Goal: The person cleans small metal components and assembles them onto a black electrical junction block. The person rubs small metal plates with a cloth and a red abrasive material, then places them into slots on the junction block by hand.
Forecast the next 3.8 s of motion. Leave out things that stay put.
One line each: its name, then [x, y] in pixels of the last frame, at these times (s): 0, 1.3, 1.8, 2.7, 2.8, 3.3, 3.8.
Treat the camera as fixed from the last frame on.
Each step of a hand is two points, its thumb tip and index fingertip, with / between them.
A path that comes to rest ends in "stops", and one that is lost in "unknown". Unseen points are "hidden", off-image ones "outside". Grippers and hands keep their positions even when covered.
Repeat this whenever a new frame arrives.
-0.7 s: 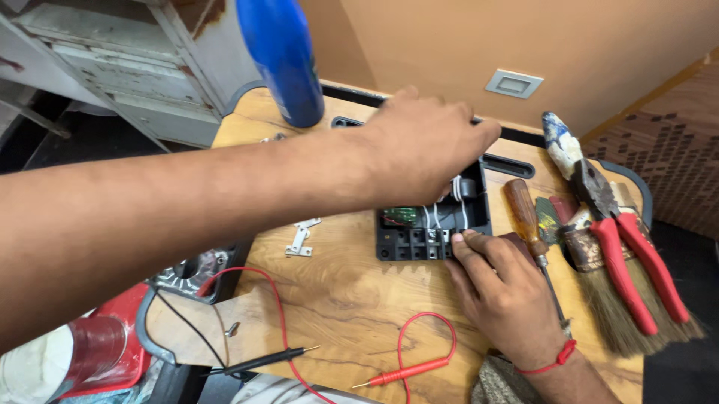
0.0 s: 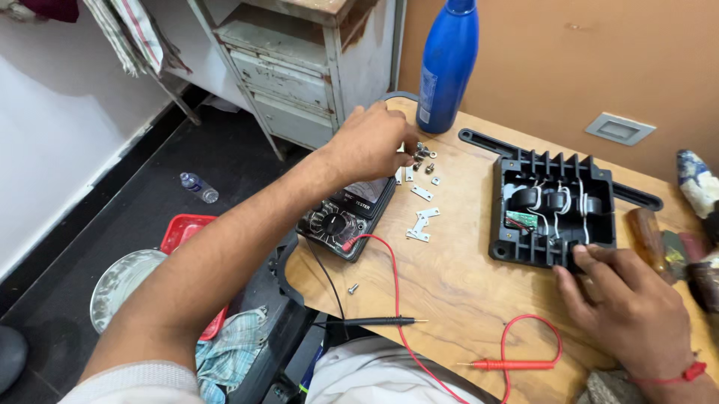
small metal screw with washer: hidden hidden [493, 257] [506, 298] [502, 303] [490, 313] [497, 335]
left hand: [409, 164]/[411, 154] [437, 160]/[438, 152] [480, 250]/[484, 243] [490, 303]/[507, 291] [488, 309]/[501, 296] [478, 319]/[488, 306] [482, 345]/[493, 329]
right hand: [562, 270]/[580, 254] [539, 266]/[556, 252] [536, 303]/[544, 269] [507, 305]/[514, 286] [503, 311]/[508, 290] [499, 321]/[503, 305] [502, 341]/[496, 330]

